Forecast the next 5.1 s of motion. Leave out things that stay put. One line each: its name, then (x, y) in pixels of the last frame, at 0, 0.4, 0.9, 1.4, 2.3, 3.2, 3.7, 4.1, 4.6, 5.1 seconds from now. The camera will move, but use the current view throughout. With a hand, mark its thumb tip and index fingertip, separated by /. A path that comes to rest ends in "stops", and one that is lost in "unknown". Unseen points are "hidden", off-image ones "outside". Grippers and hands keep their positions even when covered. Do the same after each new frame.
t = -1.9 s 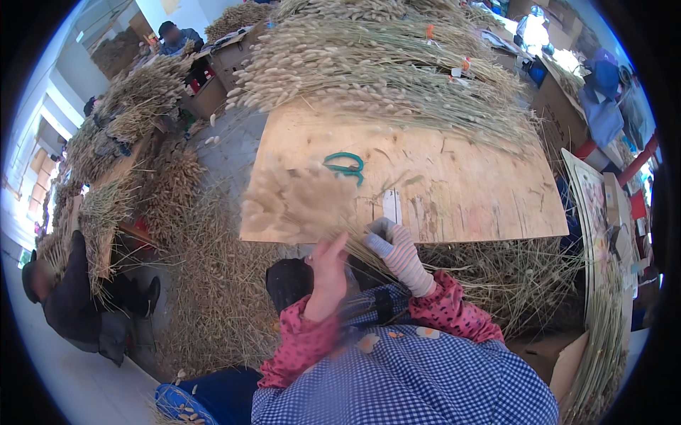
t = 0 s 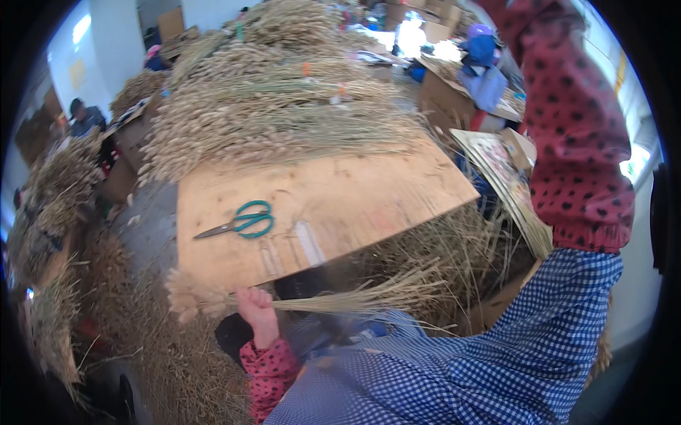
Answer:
bunch of dried bunny tail grass: (279, 304) (269, 307) (261, 303) (250, 289) (252, 259) (245, 299) (244, 308) (239, 304) stops
small handful of green-stemmed grass stalks: hidden (307, 171) (295, 135) (293, 158) stops
left hand: (232, 285)/(245, 300) (235, 285)/(251, 304) (244, 286)/(258, 304) (248, 268)/(265, 290) (244, 272)/(257, 252) (239, 284)/(253, 252) (228, 275)/(247, 255) (239, 266)/(253, 252) (243, 274)/(258, 275) (238, 274)/(249, 272)
right hand: outside (290, 179)/(290, 176) (287, 139)/(288, 136) (257, 194)/(248, 179) (307, 286)/(306, 294) (312, 317)/(315, 326) (302, 320)/(310, 329) (296, 317)/(304, 326) (294, 317)/(295, 325) (284, 297)/(289, 315)

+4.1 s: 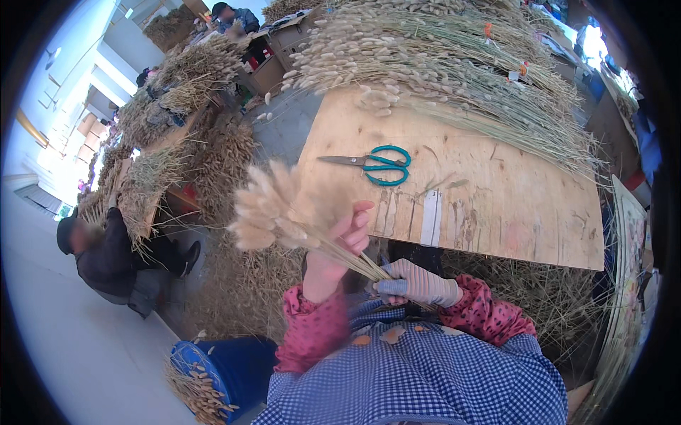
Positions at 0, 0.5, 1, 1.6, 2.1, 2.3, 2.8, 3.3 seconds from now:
left hand: (346, 212)/(369, 203) (348, 220)/(363, 226) (343, 218)/(357, 219) (339, 219)/(350, 211) (336, 220)/(344, 217) (328, 225)/(334, 223) (325, 240)/(332, 228) (307, 215)/(323, 244)
right hand: (374, 288)/(376, 299) (373, 285)/(370, 291) (375, 262)/(370, 280) (369, 251)/(357, 256) (365, 248)/(359, 253) (366, 248)/(359, 253) (359, 251)/(357, 254) (373, 243)/(375, 245)

